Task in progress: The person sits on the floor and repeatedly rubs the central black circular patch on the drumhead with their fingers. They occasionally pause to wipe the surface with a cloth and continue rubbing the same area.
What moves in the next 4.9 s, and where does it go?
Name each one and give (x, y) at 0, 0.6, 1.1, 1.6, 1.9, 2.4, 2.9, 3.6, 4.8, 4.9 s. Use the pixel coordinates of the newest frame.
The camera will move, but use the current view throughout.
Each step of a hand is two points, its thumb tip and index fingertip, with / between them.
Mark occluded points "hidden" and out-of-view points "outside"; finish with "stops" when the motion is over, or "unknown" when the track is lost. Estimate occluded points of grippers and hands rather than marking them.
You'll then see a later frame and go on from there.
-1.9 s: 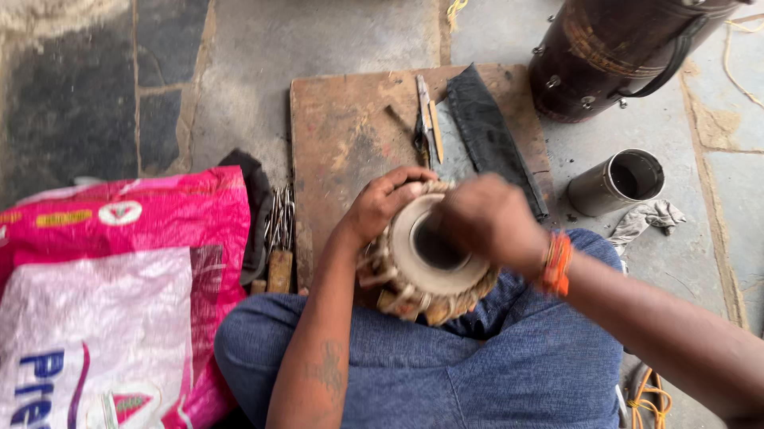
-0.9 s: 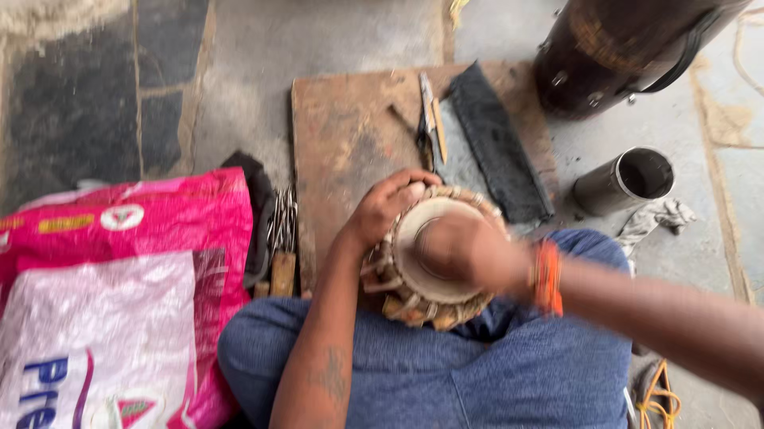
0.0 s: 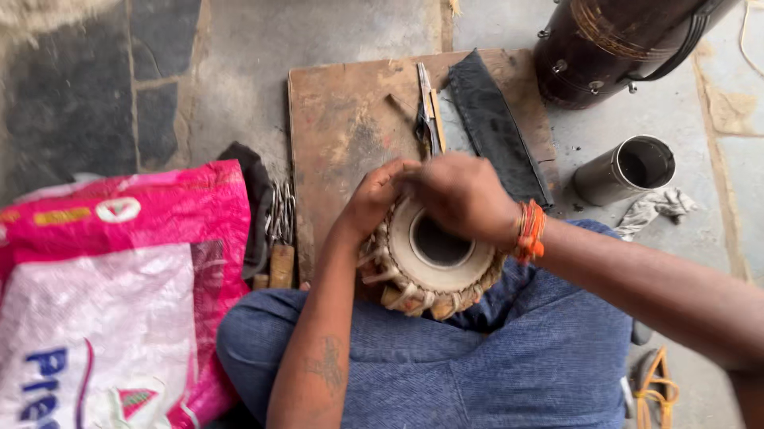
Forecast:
right hand: (426, 235)/(420, 221) (410, 226)/(398, 209) (415, 275)/(398, 261) (414, 215)/(405, 199) (412, 212)/(405, 197) (406, 280)/(394, 268) (430, 217)/(429, 210) (448, 255)/(442, 245) (431, 240)/(422, 230) (423, 273)/(410, 261)

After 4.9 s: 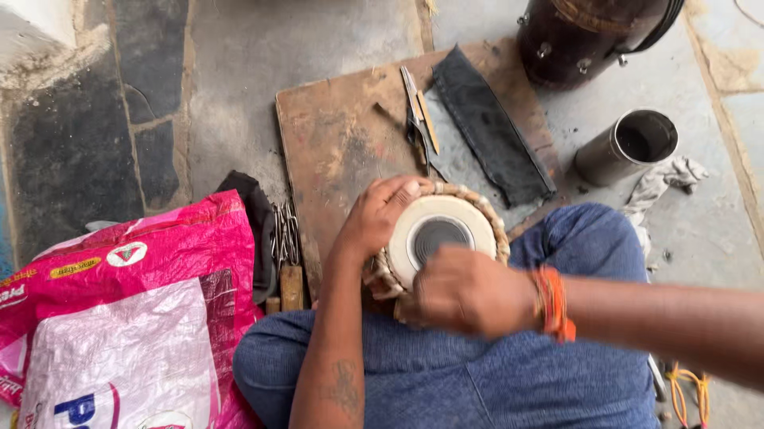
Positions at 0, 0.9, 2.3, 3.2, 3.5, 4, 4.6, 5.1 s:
right hand: (432, 278)/(417, 268) (437, 262)/(421, 252) (423, 244)/(404, 217) (416, 263)/(393, 241) (423, 269)/(405, 252) (444, 226)/(429, 211) (448, 229)/(435, 216) (452, 272)/(433, 259)

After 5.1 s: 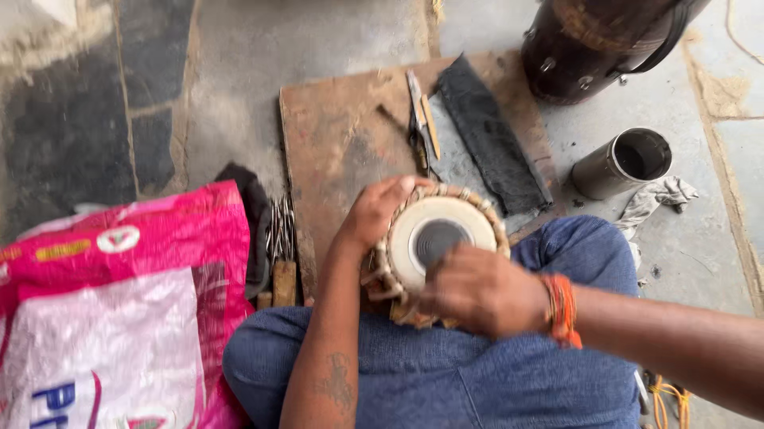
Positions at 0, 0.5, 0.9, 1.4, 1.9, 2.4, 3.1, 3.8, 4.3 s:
small tabla drum with black centre patch: (437, 253) (434, 256) (432, 255) (437, 258) (431, 252) (421, 250) (409, 255) stops
small dark polishing stone: hidden hidden hidden (429, 202) (426, 191) (422, 180) hidden hidden hidden
left hand: (404, 181)/(422, 186) (409, 180)/(427, 186) (406, 180)/(426, 186) (408, 181)/(429, 181) (400, 182)/(419, 189) (390, 208)/(380, 182) (401, 208)/(392, 204) (396, 203)/(396, 203) (403, 211)/(402, 208)
right hand: (447, 276)/(429, 262) (431, 245)/(415, 228) (440, 231)/(423, 212) (413, 227)/(397, 210) (406, 300)/(394, 290) (410, 191)/(396, 144) (415, 197)/(401, 182) (418, 194)/(402, 179) (410, 200)/(397, 182)

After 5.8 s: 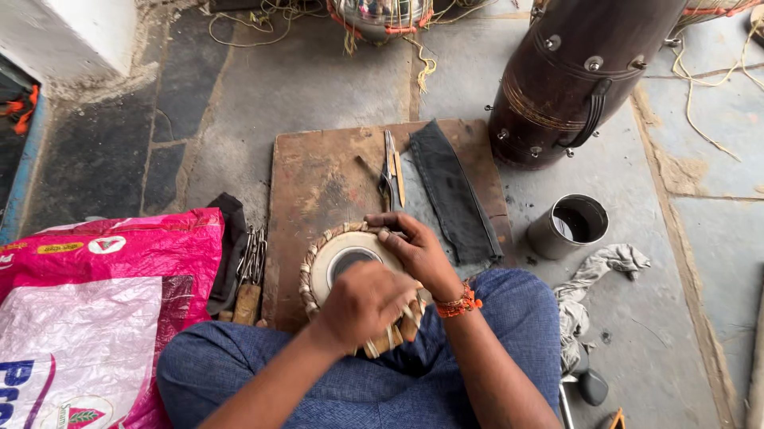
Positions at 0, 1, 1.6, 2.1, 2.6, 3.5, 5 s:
left hand: (347, 233)/(343, 236) (395, 277)/(390, 273) (369, 244)/(362, 237) (342, 234)/(343, 238) (386, 264)/(383, 262) (358, 226)/(355, 225) (393, 280)/(391, 276)

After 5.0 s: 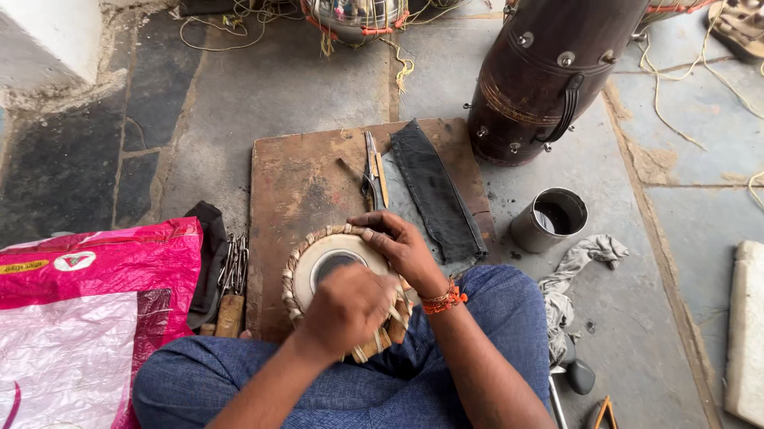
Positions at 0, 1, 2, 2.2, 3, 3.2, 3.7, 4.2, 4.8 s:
small tabla drum with black centre patch: (346, 291) (350, 292) (350, 291) (349, 289) (355, 287) (351, 287) (361, 292) (369, 295) (369, 293)
left hand: (380, 281)/(378, 278) (357, 260)/(346, 267) (347, 241)/(347, 238) (362, 255)/(364, 251) (359, 231)/(362, 226) (349, 220)/(353, 208) (338, 228)/(361, 223) (354, 236)/(373, 229) (342, 238)/(363, 230)
right hand: (366, 235)/(355, 224) (366, 236)/(356, 223) (369, 234)/(354, 222) (369, 233)/(356, 221) (387, 241)/(382, 215) (378, 265)/(374, 228) (358, 265)/(361, 246) (337, 298)/(334, 285) (379, 268)/(372, 263)

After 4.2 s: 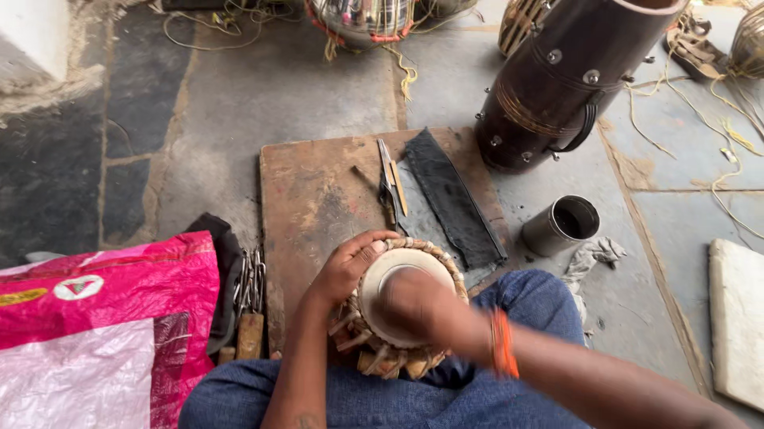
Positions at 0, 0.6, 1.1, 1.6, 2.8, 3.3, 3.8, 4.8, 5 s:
small tabla drum with black centre patch: (399, 306) (396, 305) (383, 310) (384, 308) (396, 306) stops
left hand: (381, 247)/(398, 239) (366, 250)/(385, 240) (356, 250)/(376, 241) (354, 251)/(373, 243) (369, 247)/(387, 240) stops
right hand: (382, 313)/(379, 300) (407, 278)/(398, 274) (384, 297)/(376, 285) (363, 297)/(353, 278) (384, 331)/(382, 323) (385, 298)/(380, 280) (385, 306)/(369, 290) (400, 275)/(397, 264) (386, 347)/(385, 335)

